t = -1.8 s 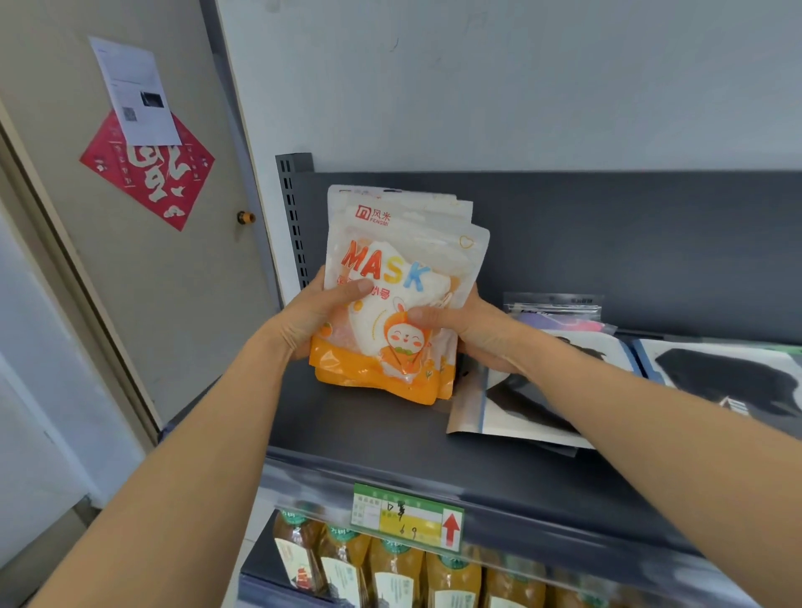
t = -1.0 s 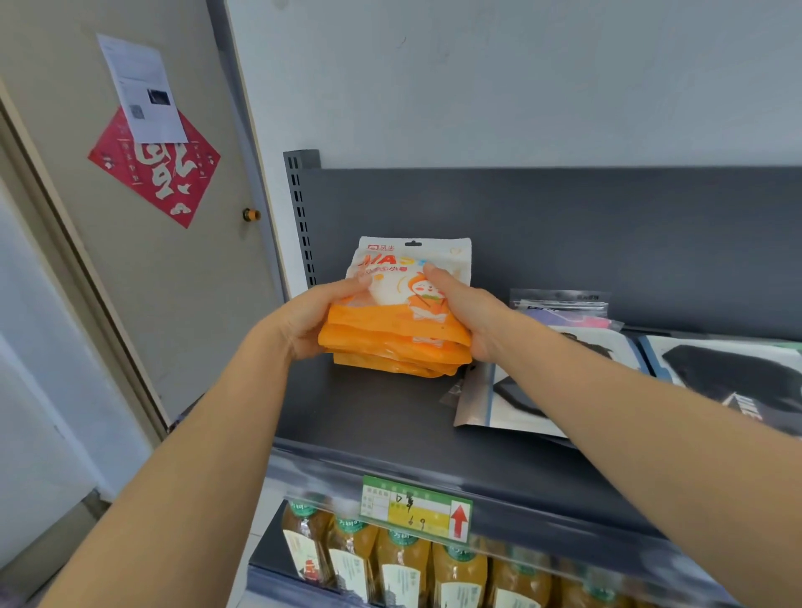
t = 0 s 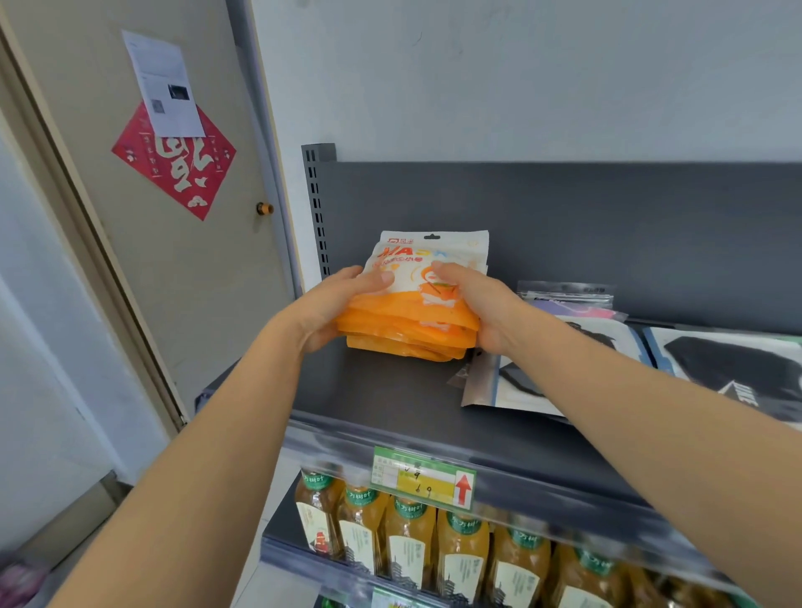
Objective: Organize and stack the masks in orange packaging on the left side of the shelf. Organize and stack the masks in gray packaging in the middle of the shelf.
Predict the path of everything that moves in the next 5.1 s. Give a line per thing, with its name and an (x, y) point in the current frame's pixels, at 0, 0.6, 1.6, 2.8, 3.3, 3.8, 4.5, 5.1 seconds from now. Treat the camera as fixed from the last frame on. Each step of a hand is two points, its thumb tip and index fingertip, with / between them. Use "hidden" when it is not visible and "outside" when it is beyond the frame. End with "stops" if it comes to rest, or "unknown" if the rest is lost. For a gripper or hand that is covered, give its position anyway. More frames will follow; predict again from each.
gray pack with black mask: (558, 366) (558, 366) (599, 361) (662, 321) (658, 316) (742, 321) outside outside
gray pack with black mask: (733, 372) (733, 372) (733, 372) (732, 395) (791, 350) outside outside outside
left hand: (397, 275)/(387, 275) (358, 237)/(346, 225) (619, 391)/(548, 362) (648, 301)/(610, 289) (628, 295)/(598, 281) (705, 294)/(674, 278) outside outside
right hand: (420, 263)/(435, 274) (475, 255)/(471, 275) (643, 357)/(642, 341) outside outside outside outside outside

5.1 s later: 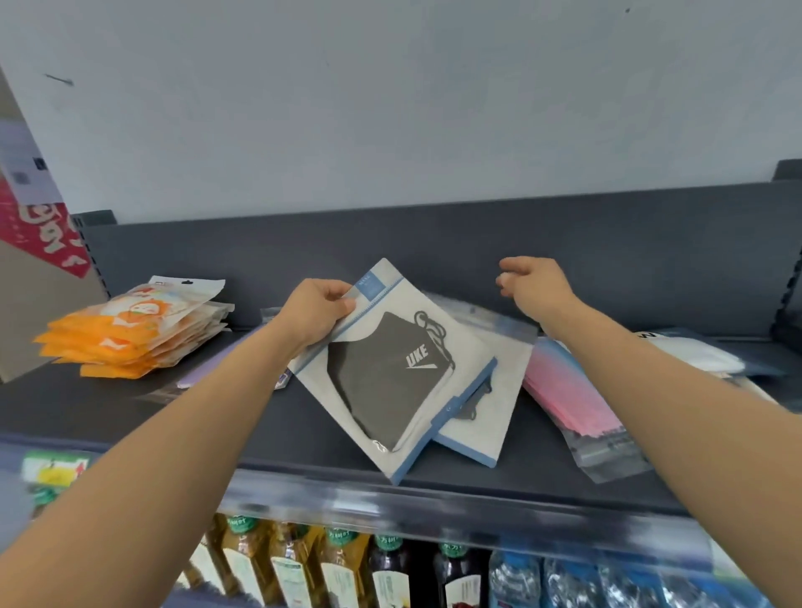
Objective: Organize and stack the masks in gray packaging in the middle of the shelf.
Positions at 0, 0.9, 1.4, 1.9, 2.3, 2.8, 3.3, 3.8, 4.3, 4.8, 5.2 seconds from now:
gray pack with black mask: (391, 369) (435, 400) (423, 351) (558, 348) (560, 375) (527, 372) stops
gray pack with black mask: (476, 382) (369, 402) hidden hidden hidden hidden hidden hidden hidden hidden hidden
gray pack with black mask: (699, 394) (699, 394) (699, 394) (699, 394) (699, 394) (699, 394) (700, 375) (670, 387) (669, 387) (668, 388) (642, 385)
clear face mask pack with green label: outside outside outside outside outside outside outside outside (738, 390) (497, 308) (406, 362)
left hand: (351, 301)/(365, 297) (407, 355)/(384, 351) (403, 329)/(405, 326) (517, 326)/(511, 321) (531, 334)/(498, 310) (639, 363)/(640, 373) (772, 443)/(734, 395) (789, 474)/(738, 414) (679, 376)/(667, 344) (454, 334)/(433, 312) (361, 371)/(347, 364)
right hand: (503, 279)/(502, 264) (484, 375)/(506, 382) (486, 332)/(493, 343) (726, 348)/(757, 353) (719, 373)/(731, 366) (726, 363)/(739, 351) (713, 356)/(700, 338) (782, 394)/(797, 390) (794, 333)/outside (678, 364)/(686, 373) (638, 364)/(658, 370)

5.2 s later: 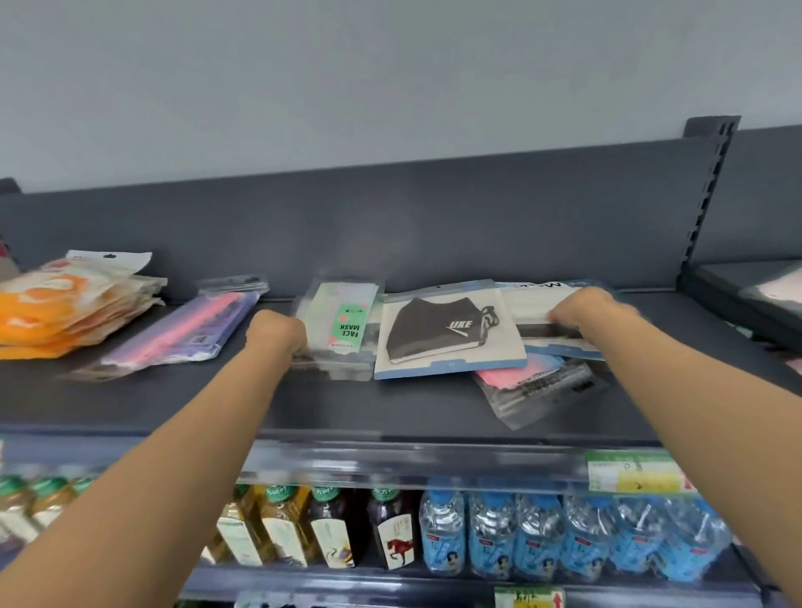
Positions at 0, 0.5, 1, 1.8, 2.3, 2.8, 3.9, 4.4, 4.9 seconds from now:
gray pack with black mask: (445, 328) (445, 328) (445, 328) (445, 328) (445, 328) (445, 328) (476, 339) (512, 368) (487, 371)
gray pack with black mask: (551, 335) (568, 337) (589, 327) (715, 313) (634, 338) (472, 305) (474, 267) (520, 322) (477, 322)
left hand: (293, 337)/(281, 332) (519, 305)/(534, 309) (583, 326)/(552, 339) (673, 303)/(651, 306) (602, 319)/(599, 315) (444, 301)/(425, 294) (436, 272)/(431, 272) (483, 292)/(467, 279) (741, 297)/(746, 288)
right hand: (554, 316)/(573, 321) (601, 326)/(613, 321) (664, 328)/(656, 326) outside (698, 333)/(701, 339) (545, 312)/(553, 301) (508, 267)/(523, 267) (605, 302)/(610, 300) outside

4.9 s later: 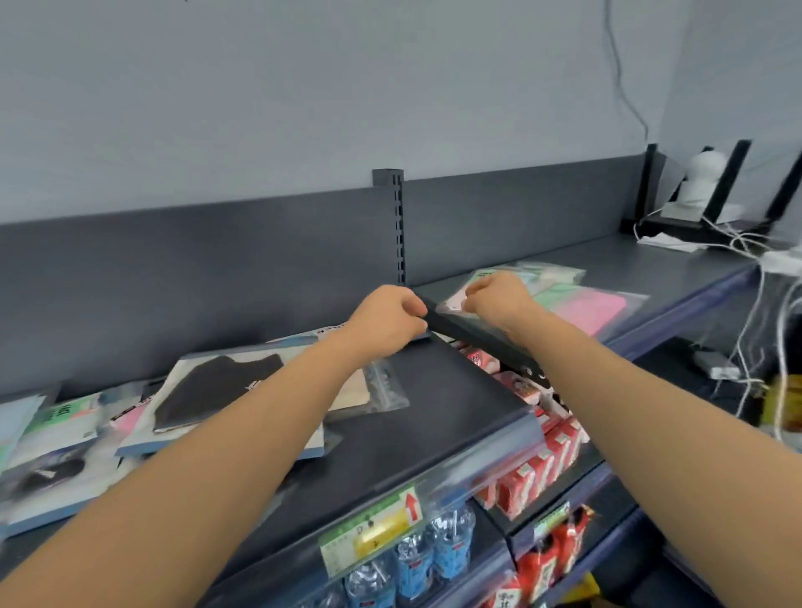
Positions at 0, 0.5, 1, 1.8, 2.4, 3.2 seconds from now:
gray pack with black mask: (234, 456) (208, 470) (208, 470) (208, 470) (235, 442) (276, 414)
gray pack with black mask: (219, 395) (219, 395) (219, 395) (219, 395) (228, 383) (257, 352)
left hand: (421, 322)/(425, 312) (541, 320)/(538, 303) (532, 315)/(524, 297) (322, 323)/(315, 310) (198, 388)/(155, 417) (94, 438)/(88, 430)
right hand: (469, 305)/(466, 304) (568, 290)/(573, 300) (569, 280)/(571, 279) (371, 310)/(379, 314) (263, 369)/(279, 367) (271, 338)/(296, 328)

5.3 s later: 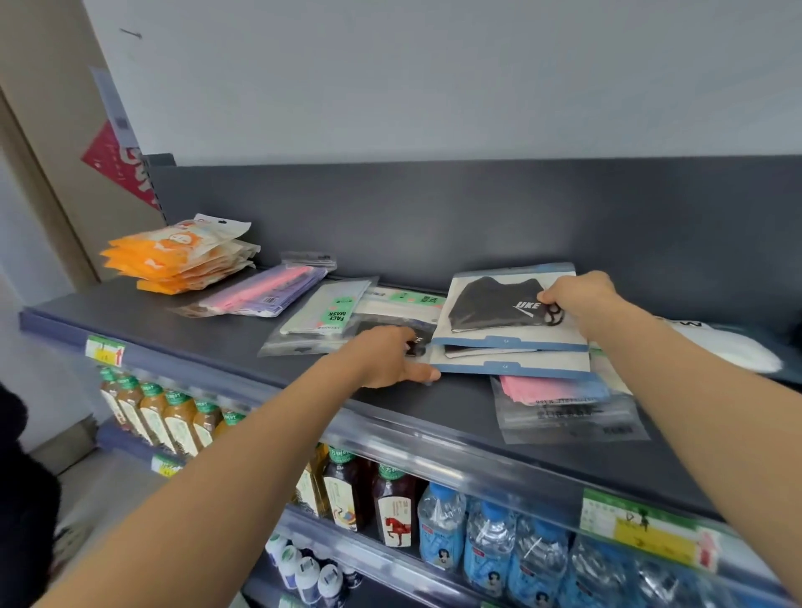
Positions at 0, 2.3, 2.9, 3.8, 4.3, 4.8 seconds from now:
gray pack with black mask: (508, 307) (540, 307) (427, 267) (408, 265) (297, 248) (249, 242)
gray pack with black mask: (407, 345) (526, 380) hidden hidden hidden hidden
left hand: (442, 375)/(416, 333) (510, 305)/(490, 319) (399, 297)/(381, 270) (392, 283)/(379, 269) (288, 271)/(283, 257) (246, 257)/(238, 243)
right hand: (538, 297)/(556, 294) (585, 296)/(583, 289) (471, 280)/(473, 251) (443, 271)/(469, 265) (375, 248)/(366, 262) (331, 286)/(333, 294)

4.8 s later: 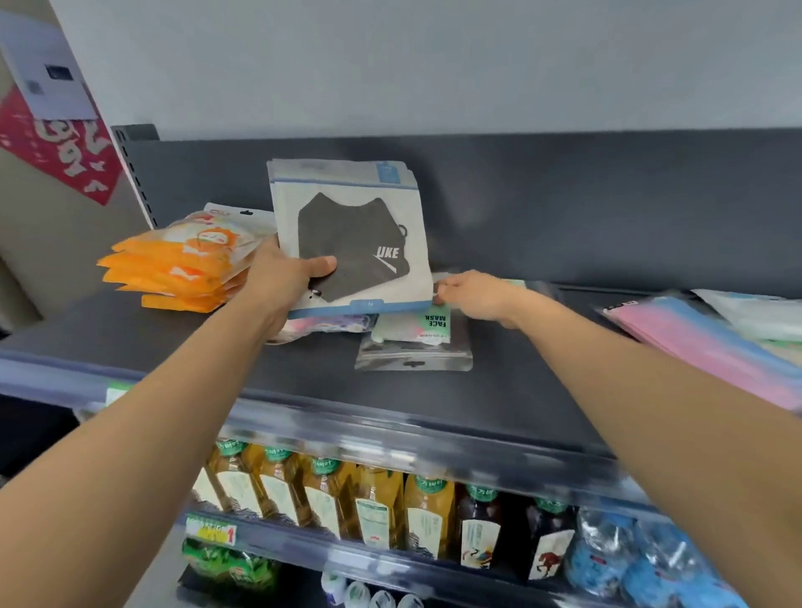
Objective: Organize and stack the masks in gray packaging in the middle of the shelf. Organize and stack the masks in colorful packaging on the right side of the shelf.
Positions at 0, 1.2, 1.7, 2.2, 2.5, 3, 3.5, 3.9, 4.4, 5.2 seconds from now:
gray pack with black mask: (351, 239) (431, 274) (437, 245) (453, 247) (387, 257) (362, 290) (361, 294) (346, 296) stops
clear face mask pack with green label: (417, 328) (569, 327) (569, 327) (569, 327) (569, 327) (569, 327) (569, 327) (569, 327) (569, 327) hidden
purple and pink mask pack: (307, 326) (307, 326) (327, 291) (383, 324) (383, 324) (383, 324) (383, 324) (467, 312) (552, 321) (787, 325)
purple mask pack with barcode: (345, 323) (345, 323) (360, 317) (466, 347) stops
left hand: (337, 260)/(318, 241) (402, 283)/(404, 274) (362, 306)/(335, 301) (376, 305)/(402, 284) (334, 264)/(331, 257) (314, 289)/(311, 283) (314, 286)/(304, 276) (459, 318)/(459, 306) (497, 330)/(494, 302) (570, 293)/(561, 291)
right hand: (440, 289)/(430, 298) (464, 269)/(477, 277) (467, 247)/(475, 245) (485, 242)/(494, 240) (417, 254)/(420, 248) (396, 290)/(396, 288) (419, 282)/(412, 275) (521, 279)/(522, 271) (525, 295)/(550, 283) (708, 346)/(747, 336)

